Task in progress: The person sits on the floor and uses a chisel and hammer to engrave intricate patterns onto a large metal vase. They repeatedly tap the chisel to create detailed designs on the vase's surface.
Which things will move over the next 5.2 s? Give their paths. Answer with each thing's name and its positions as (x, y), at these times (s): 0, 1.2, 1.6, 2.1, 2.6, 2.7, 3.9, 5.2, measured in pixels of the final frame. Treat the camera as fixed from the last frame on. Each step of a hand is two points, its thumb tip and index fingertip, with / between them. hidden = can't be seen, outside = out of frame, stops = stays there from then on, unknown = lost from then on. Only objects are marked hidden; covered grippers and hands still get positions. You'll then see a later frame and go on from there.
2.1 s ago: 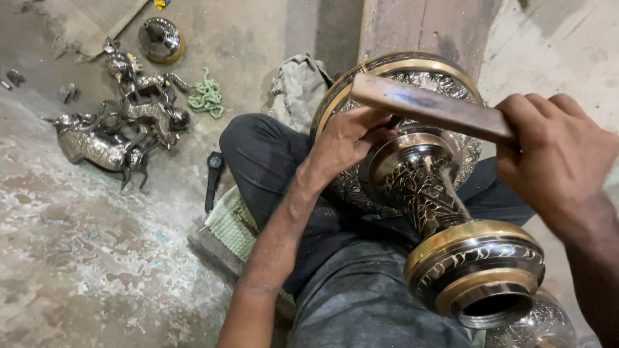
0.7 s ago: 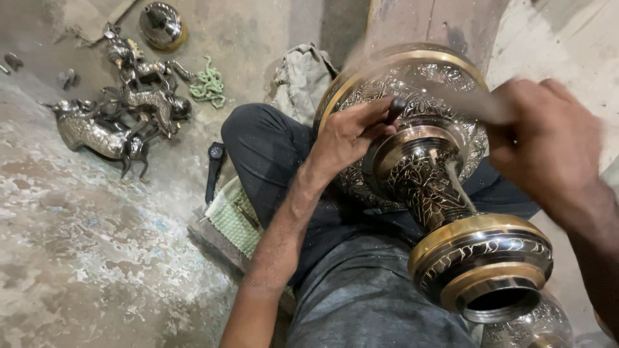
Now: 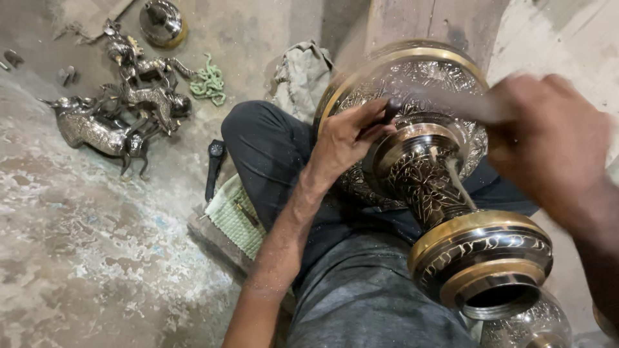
wooden striking stick: (450, 100) (483, 62) (413, 88) (433, 72) (433, 74) (403, 113) (388, 125) (393, 116)
small metal chisel: (390, 110) (381, 115) (380, 116) (378, 117) (375, 120) (376, 128) hidden (367, 139)
left hand: (389, 132)/(392, 103) (380, 133)/(383, 108) (383, 134)/(385, 110) (379, 135)/(380, 105) (376, 136)/(376, 107) (378, 139)/(378, 110) (373, 144)/(372, 125) (372, 146)/(372, 127)
right hand: (505, 126)/(506, 109) (488, 121)/(499, 99) (489, 117)/(490, 99) (482, 118)/(479, 101) (467, 126)/(475, 111) (475, 136)/(481, 117) (466, 153)/(474, 138) (463, 138)/(461, 123)

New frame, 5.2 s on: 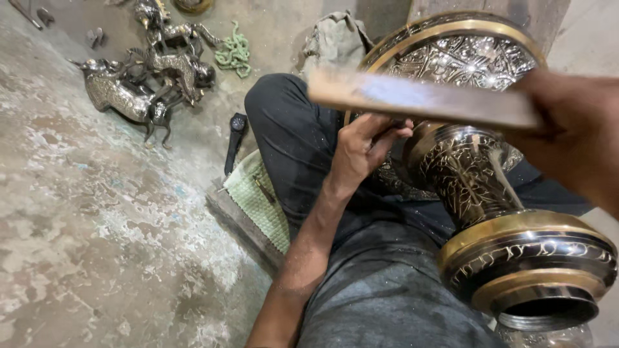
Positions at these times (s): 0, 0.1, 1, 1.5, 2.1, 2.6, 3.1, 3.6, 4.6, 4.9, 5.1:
wooden striking stick: (430, 101) (426, 107) (420, 103) (414, 106) (410, 123) (397, 125) (530, 46) outside outside (546, 310) (556, 305)
small metal chisel: (399, 124) (398, 125) (391, 130) hidden hidden hidden (350, 138) (337, 188) (534, 81) (568, 169) (516, 199)
left hand: (405, 131)/(407, 110) (405, 133)/(403, 111) (400, 136)/(397, 124) (397, 138)/(394, 126) (391, 140)/(392, 131) (389, 142)/(393, 131) (372, 139)/(363, 128) (381, 169)/(351, 179) (514, 108)/(546, 69) (553, 177)/(586, 165) (504, 197)/(520, 197)
right hand: (510, 130)/(511, 112) (502, 125)/(507, 111) (492, 135)/(498, 118) (492, 135)/(492, 115) (505, 134)/(516, 135) (503, 134)/(499, 120) (575, 87)/(582, 79) outside (613, 280)/(613, 265) (483, 246)/(491, 251) (489, 274)/(491, 275)

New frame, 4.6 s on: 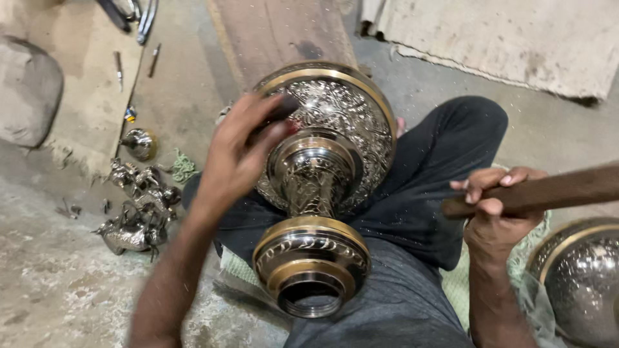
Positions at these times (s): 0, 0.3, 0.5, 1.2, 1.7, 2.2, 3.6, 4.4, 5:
wooden striking stick: (551, 192) (536, 252) (537, 243) (439, 202) (435, 209) (419, 199) (428, 201) (447, 202) (483, 221)
small metal chisel: (280, 108) (407, 129) (411, 167) (394, 184) (394, 183) (392, 180) (394, 177) (392, 173) (392, 170)
left hand: (283, 131)/(283, 96) (398, 142)/(422, 117) (398, 171)/(417, 162) (384, 178)/(406, 182) (383, 172)/(404, 175) (378, 173)/(402, 175) (377, 176)/(396, 171) (378, 167)/(403, 169) (374, 172)/(399, 164)
right hand: (490, 209)/(504, 188) (442, 215)/(455, 215) (453, 241)/(465, 240) (411, 237)/(423, 226) (408, 231)/(419, 229) (403, 235)/(409, 228) (404, 232)/(414, 231) (409, 234)/(418, 230) (422, 226)/(432, 226)

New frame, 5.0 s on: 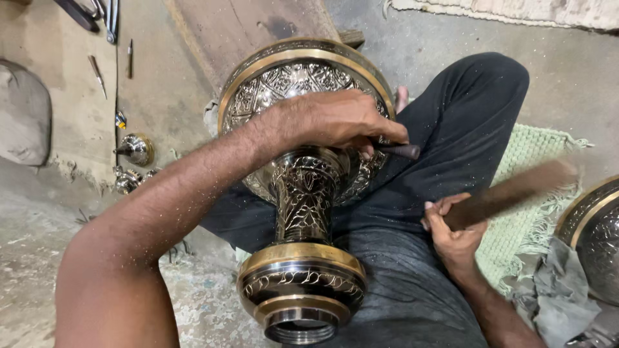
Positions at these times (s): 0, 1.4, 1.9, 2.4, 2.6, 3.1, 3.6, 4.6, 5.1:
wooden striking stick: (505, 193) (438, 162) (445, 158) (490, 168) (479, 148) (533, 173) (502, 174) (442, 133) (455, 125)
small metal chisel: (395, 149) (393, 142) (393, 140) (394, 137) (393, 135) (394, 129) (394, 129) (387, 126) (385, 123)
left hand: (374, 154)/(402, 142) (376, 146)/(403, 138) (375, 148)/(394, 135) (377, 142)/(403, 128) (377, 143)/(405, 127) (374, 141)/(400, 122) (374, 139)/(403, 119) (369, 136)/(397, 118) (370, 134)/(397, 118)
right hand: (435, 205)/(446, 204) (429, 206)/(433, 195) (426, 198)/(435, 197) (439, 194)/(448, 197) (439, 191)/(449, 191) (444, 188)/(458, 190) (439, 188)/(452, 186) (429, 180)/(434, 167) (433, 176)/(441, 172)

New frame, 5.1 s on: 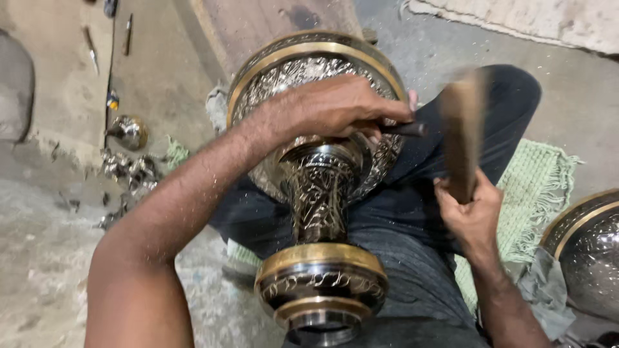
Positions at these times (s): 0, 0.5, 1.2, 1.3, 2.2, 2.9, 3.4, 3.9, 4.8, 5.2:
wooden striking stick: (463, 135) (472, 140) (538, 159) (452, 140) (542, 191) (384, 270) (396, 303) (412, 279) (543, 106) outside
small metal chisel: (400, 129) (400, 128) (398, 127) (396, 128) (165, 203) (207, 256) (115, 194) (204, 259) (262, 85) (299, 74)
large engraved black and gold vase: (319, 187) (319, 187) (319, 187) (319, 187) (319, 187) (281, 174) (288, 187) stops
left hand: (384, 138)/(413, 125) (385, 129)/(412, 124) (377, 129)/(411, 119) (378, 132)/(410, 120) (204, 185)/(172, 186) (237, 239)/(205, 235) (155, 188)/(133, 184) (241, 246)/(211, 235) (275, 107)/(253, 65) (304, 98)/(293, 60)
right hand: (437, 183)/(446, 181) (437, 179)/(447, 175) (437, 182)/(451, 182) (435, 185)/(444, 177) (497, 179)/(512, 163) (347, 322)/(340, 263) (434, 318)/(443, 303) outside/(435, 325) (520, 109)/(512, 113) (503, 96)/(517, 75)

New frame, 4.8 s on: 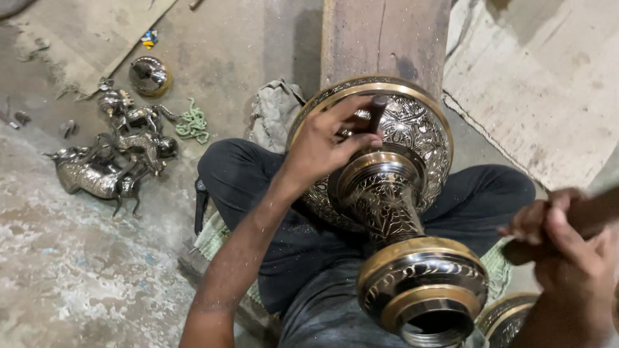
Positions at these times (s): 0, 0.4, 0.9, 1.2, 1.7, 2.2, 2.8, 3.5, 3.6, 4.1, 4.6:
wooden striking stick: (580, 217) (537, 126) (555, 111) (503, 138) (522, 135) (546, 132) (486, 116) (431, 127) (464, 105) (429, 128) (437, 116)
small metal chisel: (375, 116) (393, 121) (400, 131) (395, 132) (391, 135) (390, 134) (386, 136) (378, 133) (383, 123) (376, 133) (380, 127)
left hand: (375, 137)/(379, 98) (384, 140)/(397, 109) (387, 145)/(402, 119) (384, 146)/(399, 122) (382, 150)/(393, 123) (374, 146)/(388, 123) (379, 150)/(389, 128) (374, 139)/(385, 123) (371, 137)/(386, 110) (375, 141)/(387, 118) (372, 143)/(384, 124)
right hand: (566, 214)/(553, 215) (524, 201)/(533, 191) (527, 186)/(542, 178) (524, 181)/(538, 172) (515, 171)/(528, 163) (505, 168)/(515, 161) (502, 173)/(508, 166) (491, 163)/(490, 154) (486, 155)/(483, 137) (488, 158)/(490, 153) (482, 154)/(478, 149)

